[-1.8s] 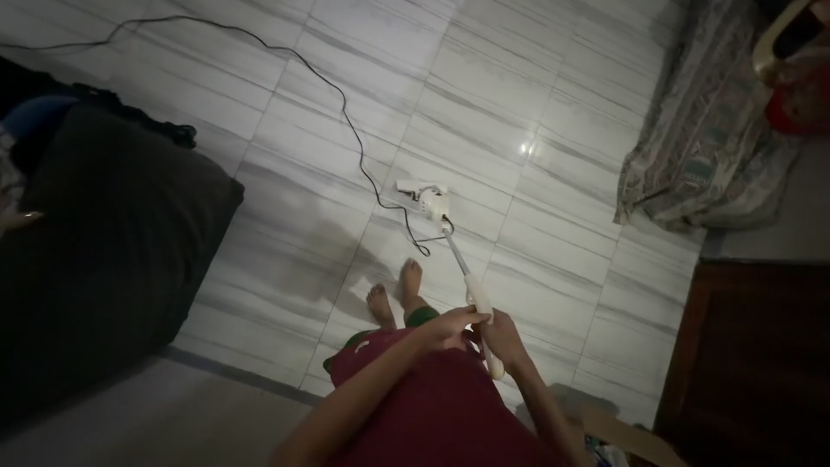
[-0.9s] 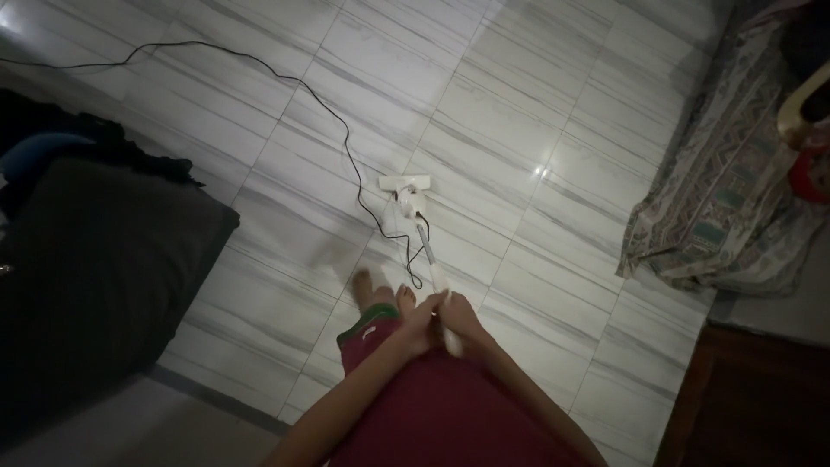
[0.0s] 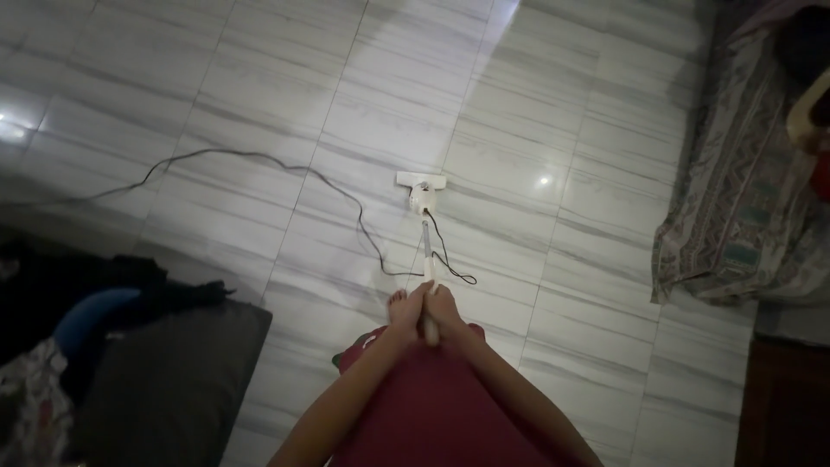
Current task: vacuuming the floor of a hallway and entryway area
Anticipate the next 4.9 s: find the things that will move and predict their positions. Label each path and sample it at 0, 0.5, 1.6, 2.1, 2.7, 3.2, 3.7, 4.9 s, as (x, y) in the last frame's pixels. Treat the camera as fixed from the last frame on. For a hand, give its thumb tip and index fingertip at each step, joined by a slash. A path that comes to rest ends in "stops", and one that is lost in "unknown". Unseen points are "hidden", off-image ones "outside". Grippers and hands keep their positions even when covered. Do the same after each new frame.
white corded stick vacuum cleaner: (424, 218) (421, 163) (440, 49) (442, 23) (433, 48) (458, 5) (462, 0) outside
left hand: (426, 281)/(402, 292) (425, 226)/(404, 189) (434, 98)/(431, 121) (437, 69)/(441, 101) (428, 104)/(423, 129) (432, 64)/(417, 75) (435, 30)/(427, 48) (460, 8)/(453, 27)
right hand: (423, 287)/(427, 295) (412, 231)/(409, 243) (421, 111)/(418, 120) (428, 94)/(436, 107) (419, 88)/(419, 97) (424, 46)/(437, 56) (423, 44)/(428, 63) outside

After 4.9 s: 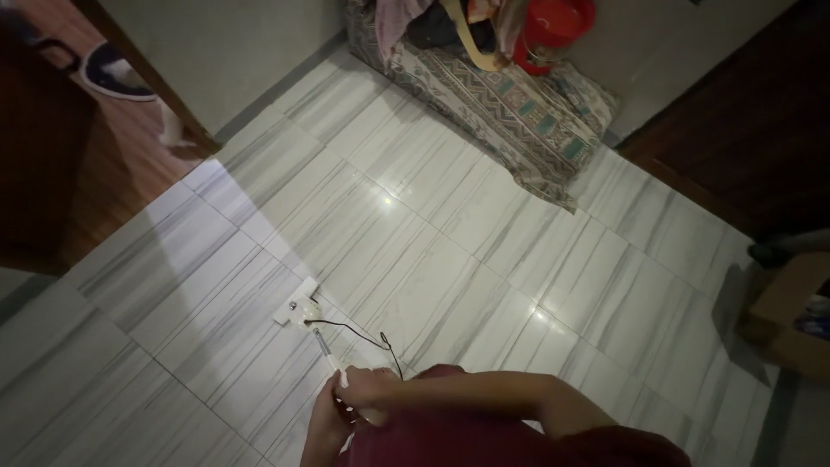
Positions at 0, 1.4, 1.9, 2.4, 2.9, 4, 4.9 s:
white corded stick vacuum cleaner: (311, 326) (235, 271) (248, 285) (234, 268) (218, 255) (211, 262) (175, 239)
left hand: (336, 374)/(349, 386) (272, 316)/(287, 331) (293, 324)/(311, 338) (289, 307)/(309, 320) (272, 289)/(299, 297) (251, 306)/(270, 312) (234, 270)/(256, 276)
right hand: (333, 387)/(346, 388) (260, 328)/(276, 327) (280, 336)/(290, 337) (282, 320)/(293, 315) (264, 301)/(281, 298) (240, 313)/(248, 319) (209, 279)/(217, 289)

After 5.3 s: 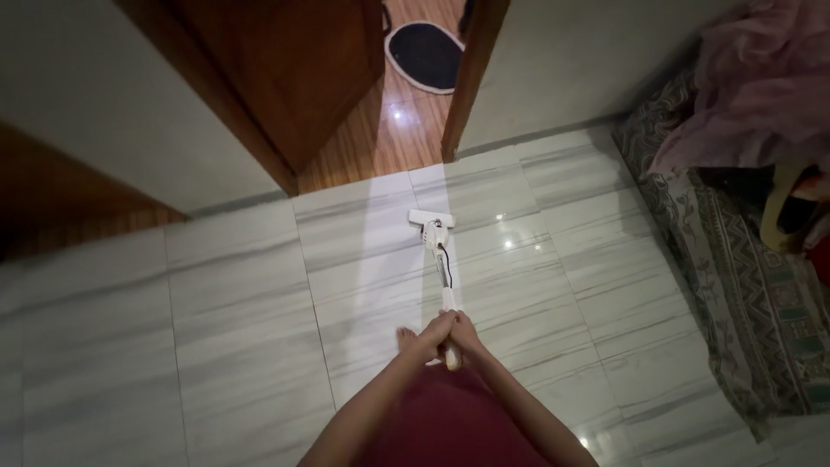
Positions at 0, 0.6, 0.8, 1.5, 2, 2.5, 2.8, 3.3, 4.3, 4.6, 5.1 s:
white corded stick vacuum cleaner: (438, 250) (406, 233) (388, 245) (303, 288) (238, 334) (281, 279) (312, 247) (303, 241) (141, 267) (162, 262) (239, 229)
left hand: (455, 311)/(453, 320) (382, 296)/(384, 310) (349, 308)/(350, 319) (232, 349)/(244, 353) (176, 430)/(170, 459) (216, 324)/(222, 349) (250, 272)/(251, 288) (241, 264)/(242, 277) (42, 339)/(49, 357) (73, 336)/(83, 349) (168, 269)/(175, 283)
right hand: (442, 311)/(439, 317) (371, 292)/(377, 298) (345, 305)/(353, 309) (227, 342)/(235, 339) (161, 419)/(172, 409) (213, 327)/(215, 328) (254, 264)/(255, 271) (243, 257)/(247, 265) (38, 316)/(46, 320) (48, 304)/(53, 310) (165, 256)/(170, 262)

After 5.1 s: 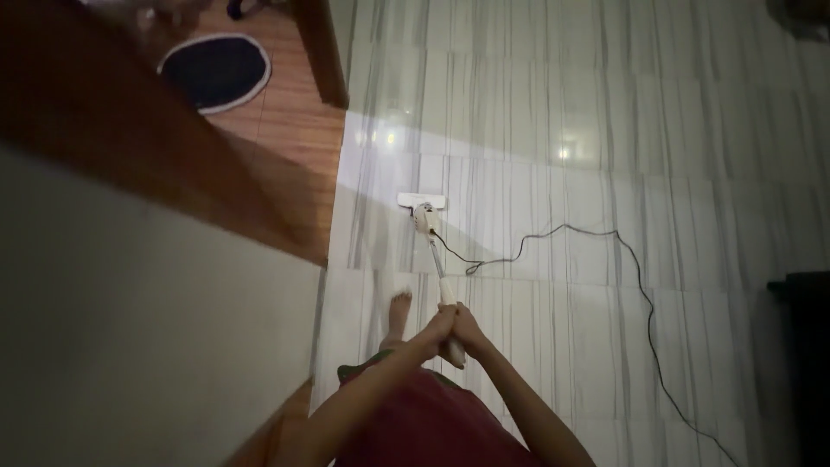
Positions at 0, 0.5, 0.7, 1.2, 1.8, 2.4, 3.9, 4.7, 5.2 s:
white corded stick vacuum cleaner: (431, 237) (428, 181) (427, 185) (425, 242) (438, 310) (421, 246) (406, 255) (411, 279) (390, 213)
left hand: (455, 306)/(456, 317) (431, 237)/(435, 253) (432, 245)/(434, 261) (455, 317)/(446, 331) (500, 378)/(500, 393) (448, 296)/(468, 312) (430, 311)/(445, 324) (456, 346)/(464, 361) (395, 266)/(377, 290)
right hand: (442, 305)/(441, 310) (420, 239)/(423, 244) (423, 245)/(424, 248) (438, 318)/(436, 319) (490, 391)/(485, 392) (441, 306)/(439, 315) (421, 319)/(418, 325) (450, 351)/(446, 357) (396, 271)/(396, 279)

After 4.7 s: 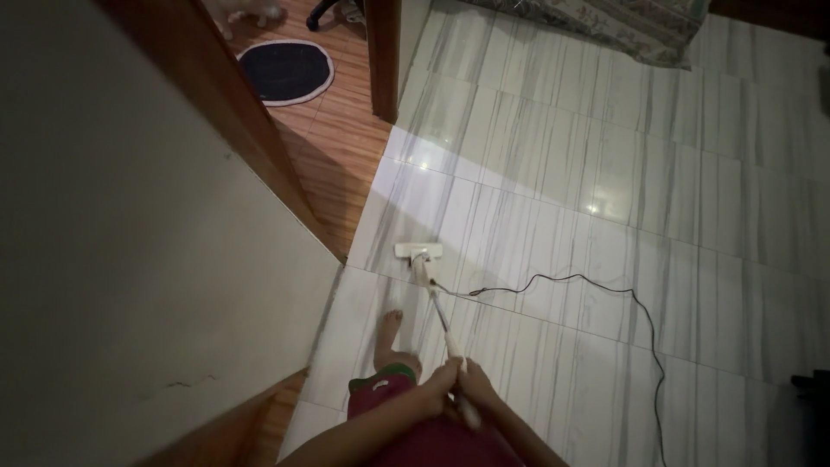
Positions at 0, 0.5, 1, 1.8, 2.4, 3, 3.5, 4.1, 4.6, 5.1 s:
white corded stick vacuum cleaner: (429, 285) (422, 219) (423, 182) (402, 252) (402, 329) (393, 266) (394, 187) (394, 180) (384, 258) (387, 307)
left hand: (460, 358)/(465, 376) (418, 268)/(395, 290) (416, 221)/(417, 236) (400, 314)/(399, 321) (447, 401)/(459, 425) (416, 331)/(427, 356) (396, 238)/(401, 257) (388, 233)/(392, 257) (394, 332)/(396, 351) (434, 375)/(441, 402)
right hand: (454, 361)/(449, 367) (418, 273)/(416, 282) (408, 225)/(410, 236) (393, 316)/(390, 324) (436, 410)/(430, 420) (412, 340)/(405, 340) (390, 241)/(390, 251) (382, 237)/(384, 246) (380, 326)/(380, 332) (410, 379)/(409, 384)

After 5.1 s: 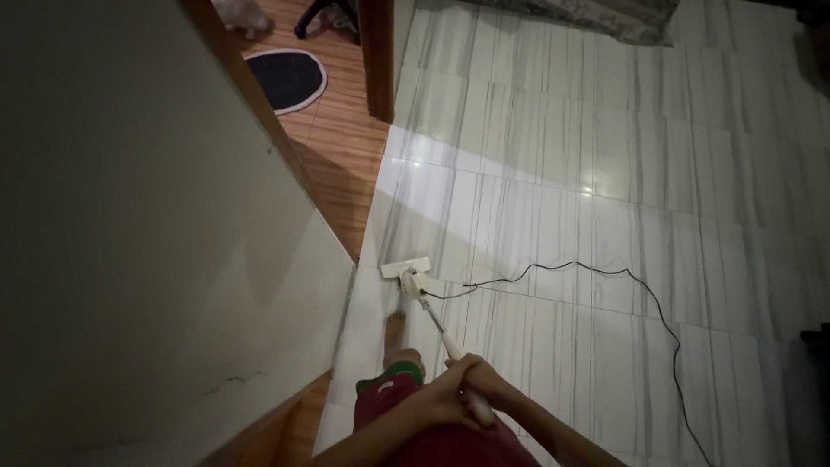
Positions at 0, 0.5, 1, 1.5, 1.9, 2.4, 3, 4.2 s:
white corded stick vacuum cleaner: (420, 296) (408, 240) (395, 166) (389, 154) (381, 201) (367, 284) (373, 243) (389, 215)
left hand: (477, 356)/(484, 383) (442, 300)/(442, 321) (406, 212)/(405, 232) (385, 198)/(396, 221) (383, 254)/(384, 261) (341, 349)/(358, 379) (357, 292)/(377, 318) (375, 274)/(382, 286)
right hand: (452, 363)/(451, 368) (421, 303)/(424, 315) (392, 218)/(392, 232) (393, 201)/(390, 222) (382, 247)/(386, 267) (355, 351)/(363, 352) (364, 285)/(360, 302) (385, 274)/(378, 287)

